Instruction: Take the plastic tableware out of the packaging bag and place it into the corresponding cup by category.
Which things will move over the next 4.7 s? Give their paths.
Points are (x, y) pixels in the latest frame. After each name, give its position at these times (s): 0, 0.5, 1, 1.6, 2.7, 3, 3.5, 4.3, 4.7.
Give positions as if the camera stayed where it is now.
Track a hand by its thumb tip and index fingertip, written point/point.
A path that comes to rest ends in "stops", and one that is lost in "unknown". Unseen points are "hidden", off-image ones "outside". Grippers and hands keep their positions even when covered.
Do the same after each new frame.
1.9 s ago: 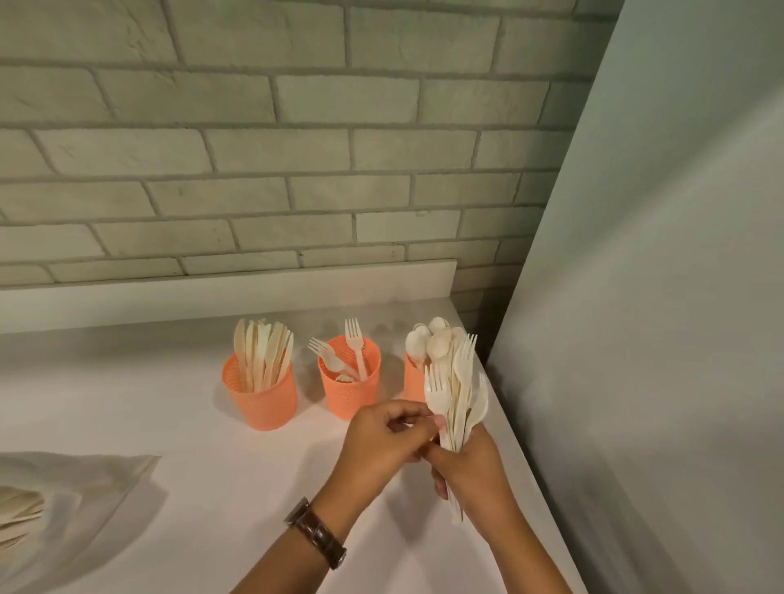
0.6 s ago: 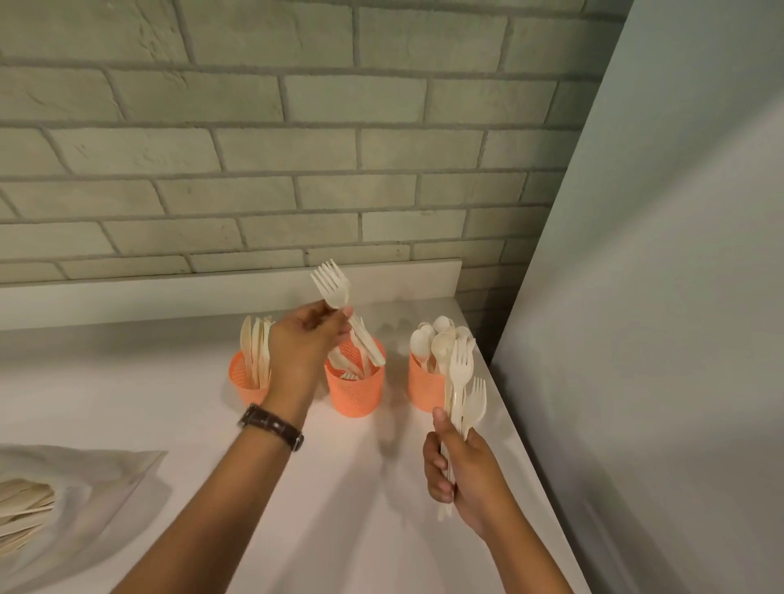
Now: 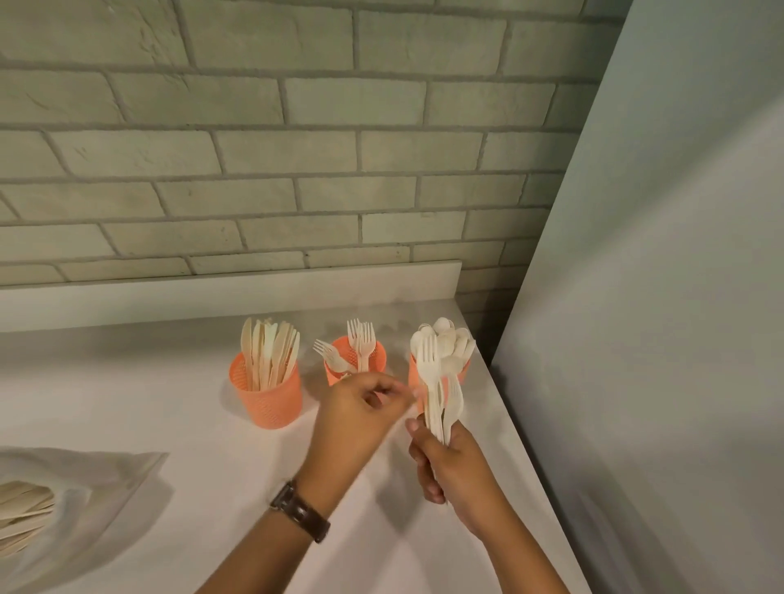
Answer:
small bunch of mixed plastic cutlery: (439, 410) (433, 423) (443, 435) (411, 440) (417, 436) (405, 428) hidden hidden hidden
white plastic fork: (432, 394) (395, 381) (362, 351) hidden hidden hidden hidden hidden hidden
white plastic fork: hidden hidden (459, 429) (424, 443) (424, 448) (422, 452) (357, 337) hidden hidden
white plastic spoon: hidden hidden hidden (406, 441) (408, 424) (404, 420) (468, 405) (448, 332) (406, 361)
left hand: (419, 389)/(411, 391) (399, 383)/(391, 381) (359, 344)/(350, 338) (395, 411)/(395, 411) (349, 410)/(339, 395) (433, 448)/(428, 443) (365, 325)/(350, 322) (270, 380)/(267, 364) (89, 421)/(88, 407)
right hand: (409, 418)/(416, 437) (411, 413)/(410, 441) (427, 418)/(402, 429) (392, 427)/(372, 448) (396, 459)/(384, 418) (381, 452)/(373, 459) (460, 406)/(451, 400) (434, 331)/(449, 330) (395, 358)/(407, 346)

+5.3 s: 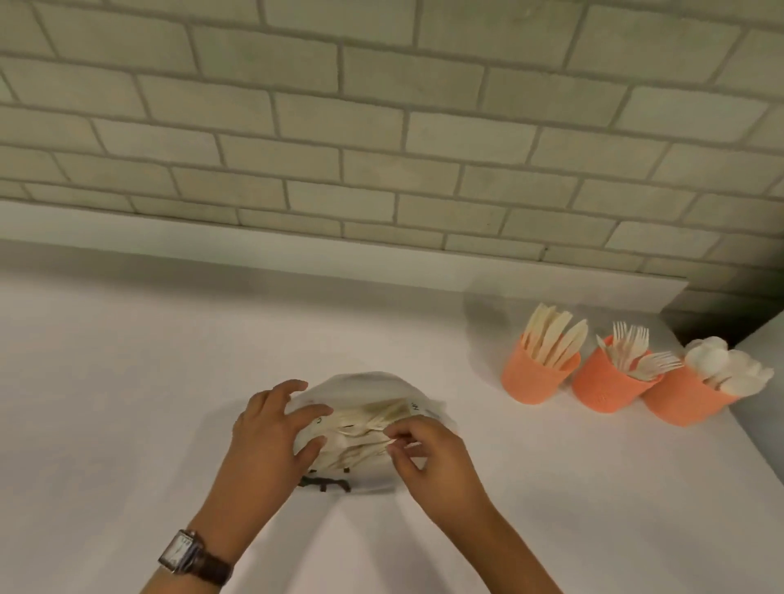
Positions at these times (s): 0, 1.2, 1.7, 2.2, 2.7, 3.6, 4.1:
translucent plastic bag: (361, 431) (379, 422) (374, 423) (377, 431) (321, 422) stops
bunch of plastic knives and forks: hidden (363, 424) (362, 425) (450, 323) (623, 406) outside outside
left hand: (322, 450)/(331, 419) (316, 407)/(347, 364) (287, 398)/(329, 367) (296, 424)/(321, 387) (495, 412)/(498, 391) outside (766, 426)/outside
right hand: (390, 448)/(378, 434) (386, 442)/(374, 423) (386, 417)/(368, 411) (409, 353)/(407, 363) (582, 422)/(584, 426) (776, 469)/outside outside/(779, 453)

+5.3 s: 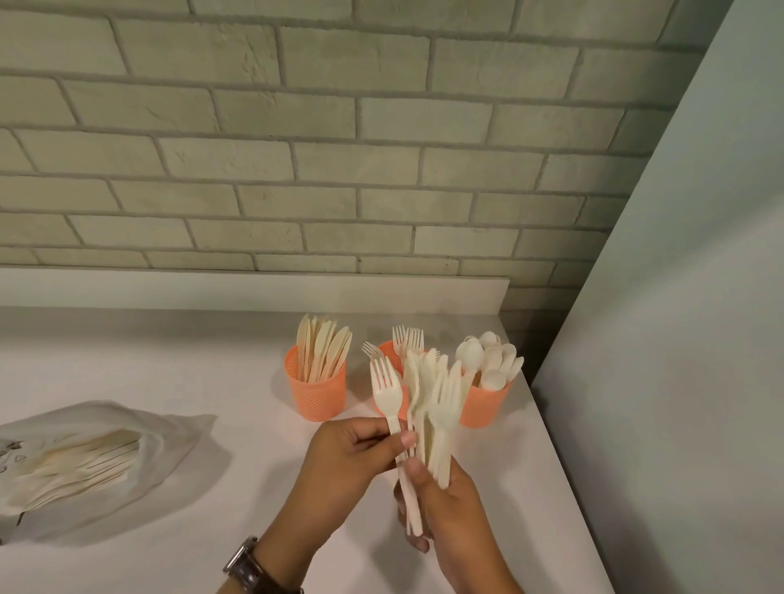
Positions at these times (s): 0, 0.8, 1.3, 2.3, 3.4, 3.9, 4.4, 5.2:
orange cup of forks: (394, 374) (394, 374) (394, 374) (405, 375) (401, 388) stops
bunch of plastic knives and forks: (434, 429) (481, 423) (477, 422) (501, 432) (470, 422) (462, 429) (500, 433) (486, 426)
pair of white plastic forks: (398, 441) (392, 323) (428, 345) hidden hidden hidden hidden hidden
white plastic fork: hidden (493, 424) (487, 427) (512, 436) (467, 434) (443, 421) (400, 347) hidden
left hand: (410, 435)/(422, 424) (388, 323)/(391, 339) (395, 359)/(395, 333) (431, 393)/(398, 357) (488, 462)/(471, 443) (450, 425)/(450, 412) (398, 346)/(396, 355) (409, 367)/(425, 364)
right hand: (389, 457)/(391, 451) (450, 446)/(446, 450) (447, 440)/(446, 446) (470, 445)/(470, 450) (443, 458)/(444, 446) (433, 466)/(440, 449) (466, 456)/(468, 445) (452, 450)/(456, 438)

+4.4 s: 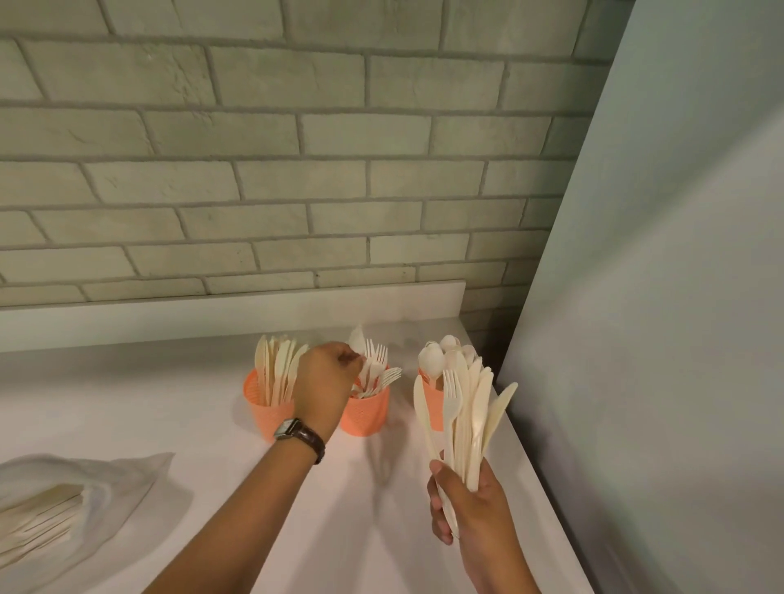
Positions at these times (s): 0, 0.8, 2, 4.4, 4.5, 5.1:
bunch of plastic knives and forks: (463, 435) (449, 430) (451, 437) (374, 461) (373, 460) (367, 450)
left hand: (359, 359)/(358, 368) (369, 380)/(385, 375) (320, 366)/(313, 371) (388, 454)/(413, 454) unknown
right hand: (432, 462)/(434, 451) (417, 458)/(421, 445) (415, 472)/(427, 466) (359, 519)/(357, 482) unknown

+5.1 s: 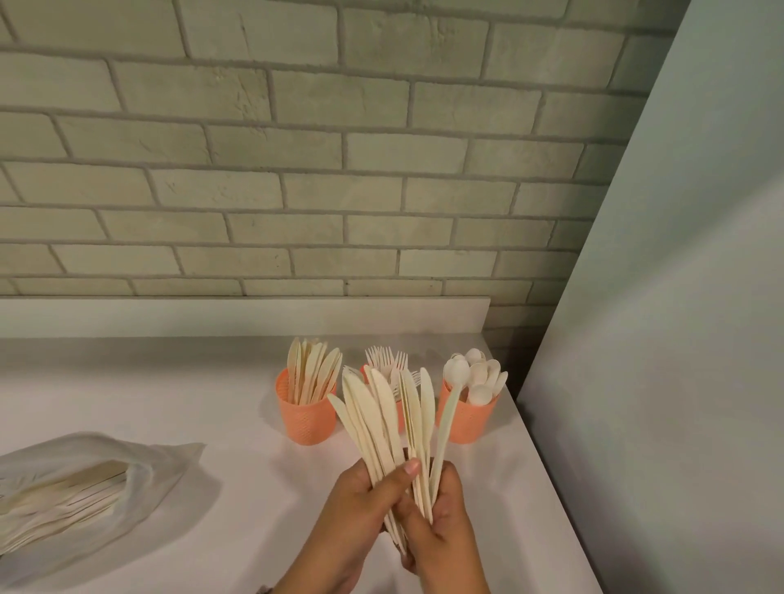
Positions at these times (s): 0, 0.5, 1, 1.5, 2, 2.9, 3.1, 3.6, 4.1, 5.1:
translucent plastic bag: (83, 500) (83, 500) (83, 500) (83, 500) (83, 500) (83, 500) (83, 500) (83, 500) (83, 500) outside
bunch of plastic knives and forks: (398, 451) (398, 459) (395, 469) (354, 474) (337, 452) (312, 371) stops
left hand: (415, 460)/(427, 447) (409, 464)/(426, 441) (407, 465)/(406, 437) (387, 459)/(397, 471) (373, 456)/(386, 453) (316, 383)/(296, 388) (316, 391)/(299, 386) (285, 402)/(267, 373) outside outside

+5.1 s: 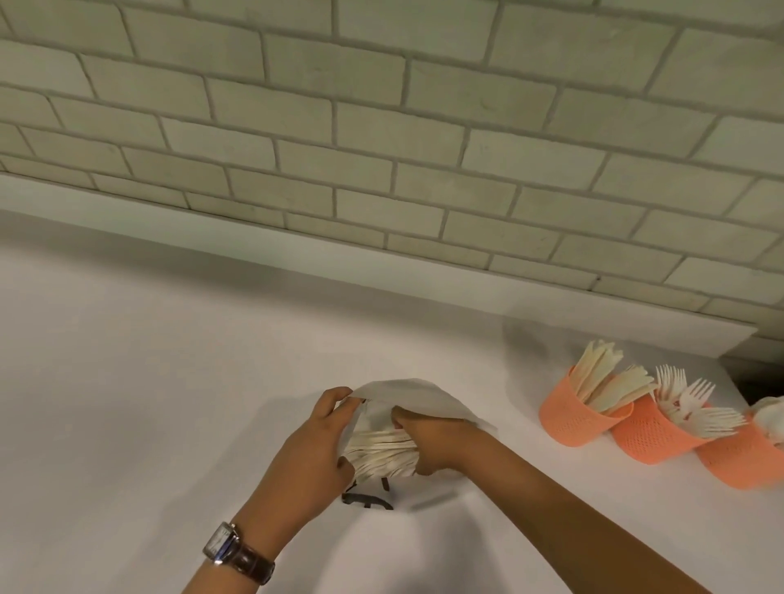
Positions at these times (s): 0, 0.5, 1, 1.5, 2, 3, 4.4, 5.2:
translucent plastic bag: (402, 441) (404, 439) (426, 436) (400, 431) (406, 452) stops
bunch of plastic spoons and knives: (386, 451) (384, 447) (406, 436) (431, 423) (541, 448) outside outside outside
left hand: (346, 456)/(369, 394) (350, 457)/(369, 393) (371, 448)/(390, 381) (349, 440)/(361, 372) (363, 436)/(373, 401) outside outside outside
right hand: (420, 468)/(405, 434) (415, 447)/(406, 435) (406, 437)/(398, 418) (465, 446)/(463, 428) (531, 490)/(513, 474) outside outside outside

